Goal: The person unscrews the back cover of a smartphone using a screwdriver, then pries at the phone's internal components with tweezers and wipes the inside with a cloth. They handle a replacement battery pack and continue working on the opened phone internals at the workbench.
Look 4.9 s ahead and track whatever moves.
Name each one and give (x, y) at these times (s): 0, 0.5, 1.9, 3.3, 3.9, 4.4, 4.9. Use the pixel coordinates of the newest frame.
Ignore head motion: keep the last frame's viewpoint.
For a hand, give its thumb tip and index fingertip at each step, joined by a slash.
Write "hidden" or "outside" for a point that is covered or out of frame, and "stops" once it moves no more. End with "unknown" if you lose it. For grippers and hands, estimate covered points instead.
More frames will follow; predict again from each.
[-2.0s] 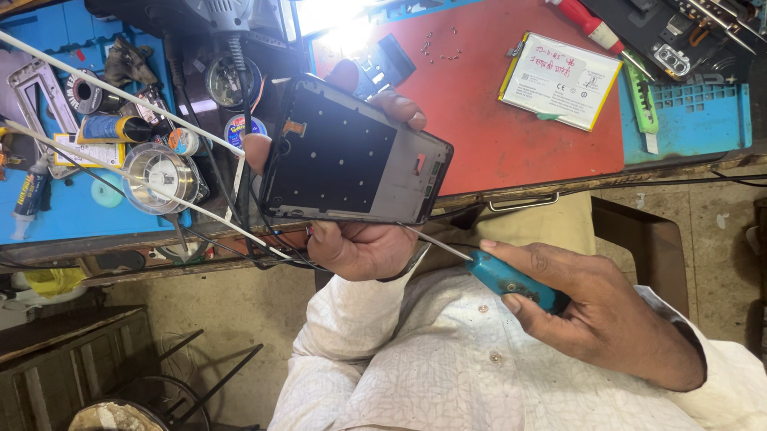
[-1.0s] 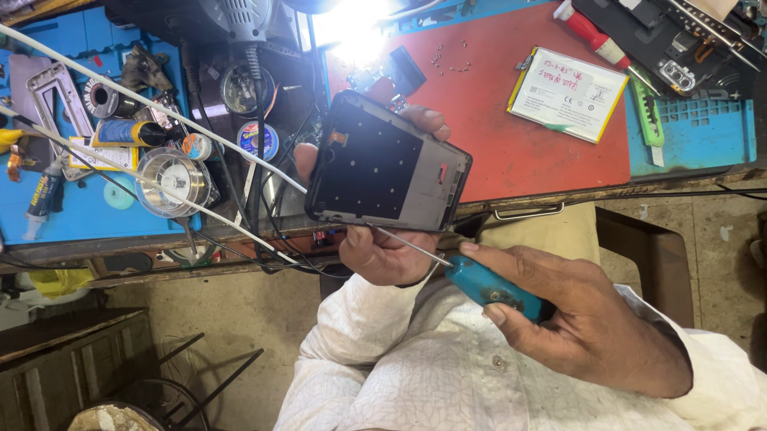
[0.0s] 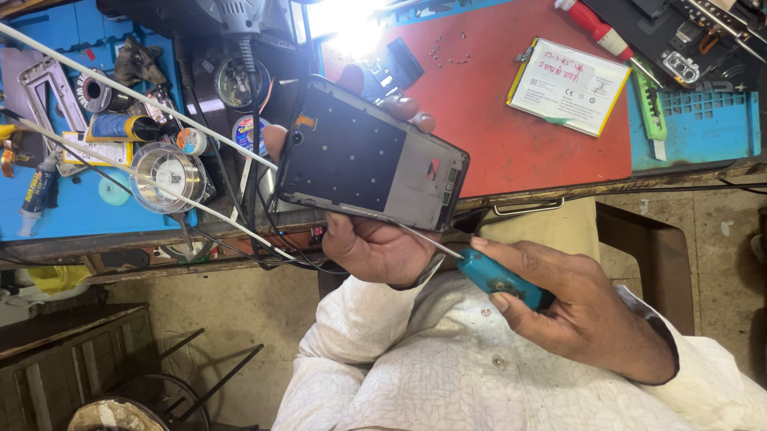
opened smartphone frame: (372, 157) (395, 162) (372, 157) (345, 143) (363, 153) (383, 156) (400, 156)
teal rotary tool with metal shaft: (496, 277) (481, 273) (505, 282) (509, 280) (498, 277) (486, 268) (478, 268)
left hand: (335, 215)/(284, 142) (358, 220)/(318, 143) (333, 217)/(274, 132) (291, 198)/(241, 122) (316, 204)/(262, 130) (323, 203)/(310, 131) (348, 205)/(333, 120)
right hand: (501, 301)/(481, 245) (488, 300)/(465, 237) (507, 304)/(490, 249) (509, 301)/(496, 247) (500, 298)/(484, 243) (490, 290)/(469, 231) (478, 294)/(459, 228)

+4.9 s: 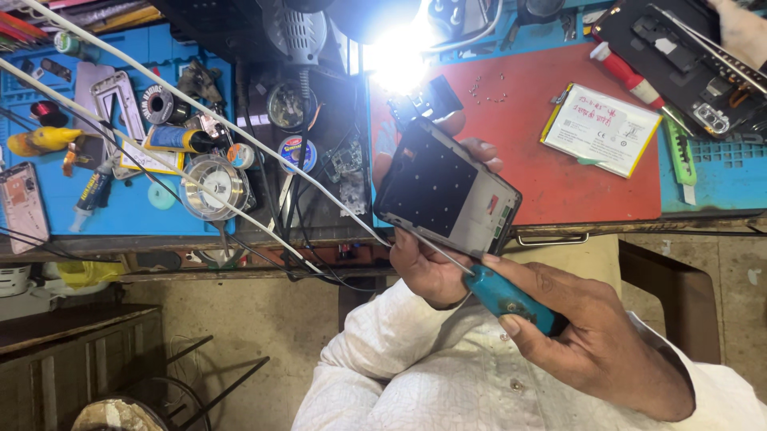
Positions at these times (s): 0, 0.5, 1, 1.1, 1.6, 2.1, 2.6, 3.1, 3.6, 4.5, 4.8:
opened smartphone frame: (446, 189) (466, 189) (463, 187) (462, 188) (491, 208) (547, 239) (516, 153) (491, 152) (491, 153) (496, 150) (487, 152)
teal rotary tool with metal shaft: (508, 299) (520, 307) (549, 333) (552, 330) (606, 308) (677, 262) (600, 294) (568, 302) (565, 306) stops
left hand: (395, 230)/(386, 152) (430, 235)/(428, 158) (429, 249)/(410, 186) (431, 247)/(415, 185) (432, 241)/(416, 137) (447, 194)/(507, 203) (421, 183)/(465, 177) (410, 202)/(455, 169) (412, 219)/(456, 184) (411, 214)/(459, 184) (406, 216)/(453, 181)
right hand: (507, 325)/(492, 258) (520, 330)/(499, 265) (550, 341)/(509, 284) (549, 339)/(516, 283) (630, 296)/(573, 256) (686, 269)/(649, 212) (587, 307)/(592, 254) (558, 315)/(561, 265) (553, 320)/(559, 269) (541, 322)/(547, 270) (546, 322)/(552, 270)

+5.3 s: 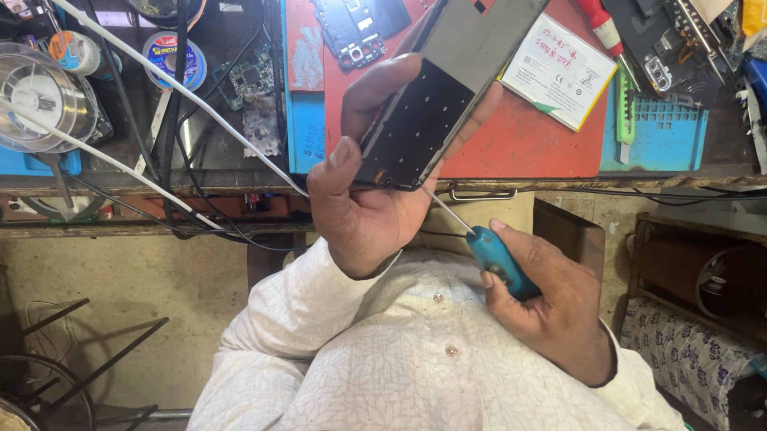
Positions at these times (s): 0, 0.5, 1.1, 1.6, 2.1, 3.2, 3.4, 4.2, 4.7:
opened smartphone frame: (449, 78) (471, 88) (480, 91) (482, 88) (468, 89) (481, 82) (482, 85) (423, 98) (347, 108)
teal rotary tool with metal shaft: (499, 260) (521, 252) (530, 248) (524, 252) (526, 249) (496, 264) (492, 264) (498, 270) (475, 286)
left hand: (347, 147)/(415, 93) (384, 148)/(455, 92) (405, 150)/(477, 100) (399, 148)/(474, 98) (383, 149)/(455, 98) (360, 139)/(426, 65) (373, 139)/(439, 61) (366, 107)/(439, 53) (279, 134)/(345, 50)
right hand: (485, 274)/(497, 221) (504, 266)/(520, 211) (518, 263)/(531, 207) (508, 273)/(519, 214) (513, 263)/(526, 209) (481, 279)/(493, 222) (477, 282)/(487, 223) (488, 291)/(491, 232) (468, 309)/(463, 247)

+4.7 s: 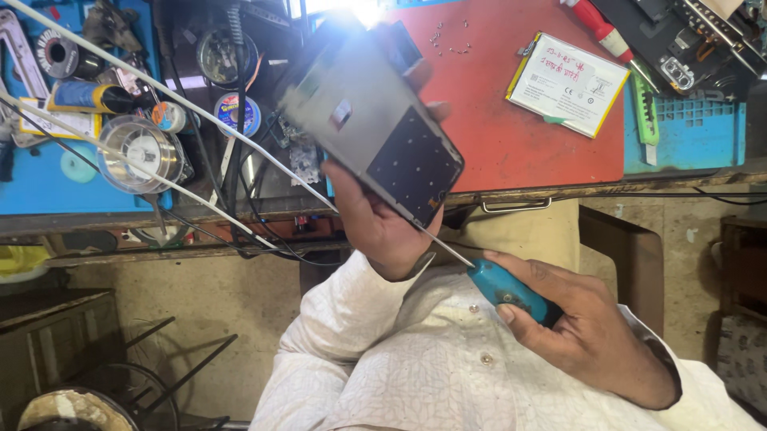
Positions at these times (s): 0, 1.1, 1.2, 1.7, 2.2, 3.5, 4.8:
opened smartphone frame: (372, 134) (364, 148) (351, 144) (382, 151) (404, 153) (392, 136) (425, 150)
teal rotary tool with metal shaft: (508, 291) (492, 284) (500, 287) (487, 279) (486, 275) (501, 280) (527, 258)
left hand: (317, 161)/(368, 88) (326, 212)/(346, 117) (311, 208)/(341, 118) (348, 211)/(366, 108) (378, 213)/(386, 93) (342, 185)/(371, 86) (391, 150)/(434, 89)
right hand: (503, 314)/(495, 253) (491, 312)/(478, 247) (496, 313)/(482, 250) (487, 312)/(475, 243) (483, 306)/(470, 231) (494, 306)/(489, 240) (530, 289)/(522, 217)

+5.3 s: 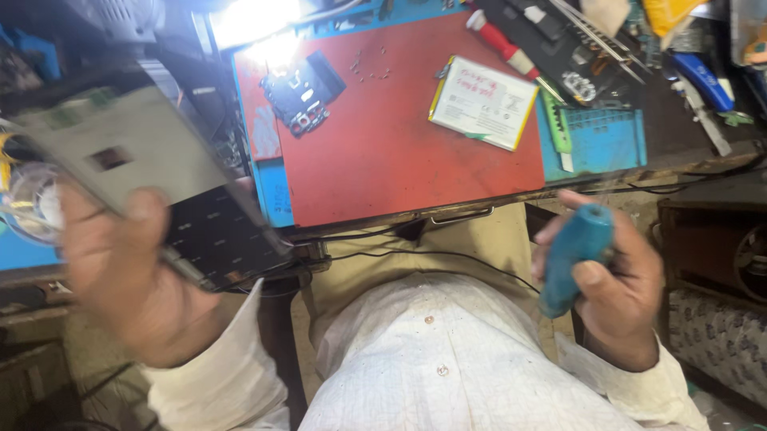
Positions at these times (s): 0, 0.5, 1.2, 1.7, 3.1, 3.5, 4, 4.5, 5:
opened smartphone frame: (150, 180) (142, 302) (378, 165) (368, 167) stops
teal rotary tool with metal shaft: (578, 251) (681, 295) (589, 269) (462, 310) (506, 289) (573, 263) (456, 260) hidden hidden
left hand: (158, 207)/(129, 159) (129, 250)/(89, 221) (406, 179)/(423, 108) (462, 344)/(458, 279) (469, 346)/(466, 250) (436, 306)/(413, 303) (420, 321)/(421, 242) unknown
right hand: (589, 266)/(575, 203) (724, 262)/(698, 276) (627, 290)/(582, 248) (553, 276)/(531, 279) (506, 304)/(502, 259) (625, 267)/(599, 245) (461, 219)/(460, 191) (416, 218)/(411, 202) (514, 277)/(508, 263)

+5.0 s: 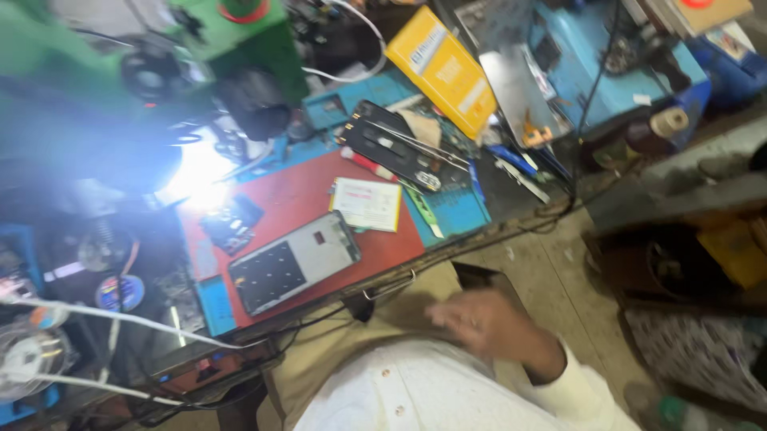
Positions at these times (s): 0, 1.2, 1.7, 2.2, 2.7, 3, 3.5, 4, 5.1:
opened smartphone frame: (294, 263) (294, 263) (295, 257) (293, 256) (291, 259) (299, 259) (302, 260) (308, 283) (336, 341)
long metal tweezers: (419, 145) (346, 290) (276, 299) (282, 298) (317, 276) (336, 258) (371, 236) (382, 262) (337, 290)
left hand: (353, 397)/(371, 281) (285, 327)/(155, 266) (275, 319)/(150, 262) (269, 319)/(152, 258) (271, 315)/(155, 253) (278, 319)/(170, 249) (283, 320)/(174, 253) (286, 354)/(165, 292) (285, 328)/(338, 307)
right hand: (440, 319)/(434, 309) (333, 283)/(340, 272) (261, 291)/(263, 280) (269, 291)/(268, 283) (304, 265)/(310, 260) (323, 246)/(332, 244) (352, 221)/(364, 225) (376, 259)/(398, 252) (318, 296)/(314, 282)

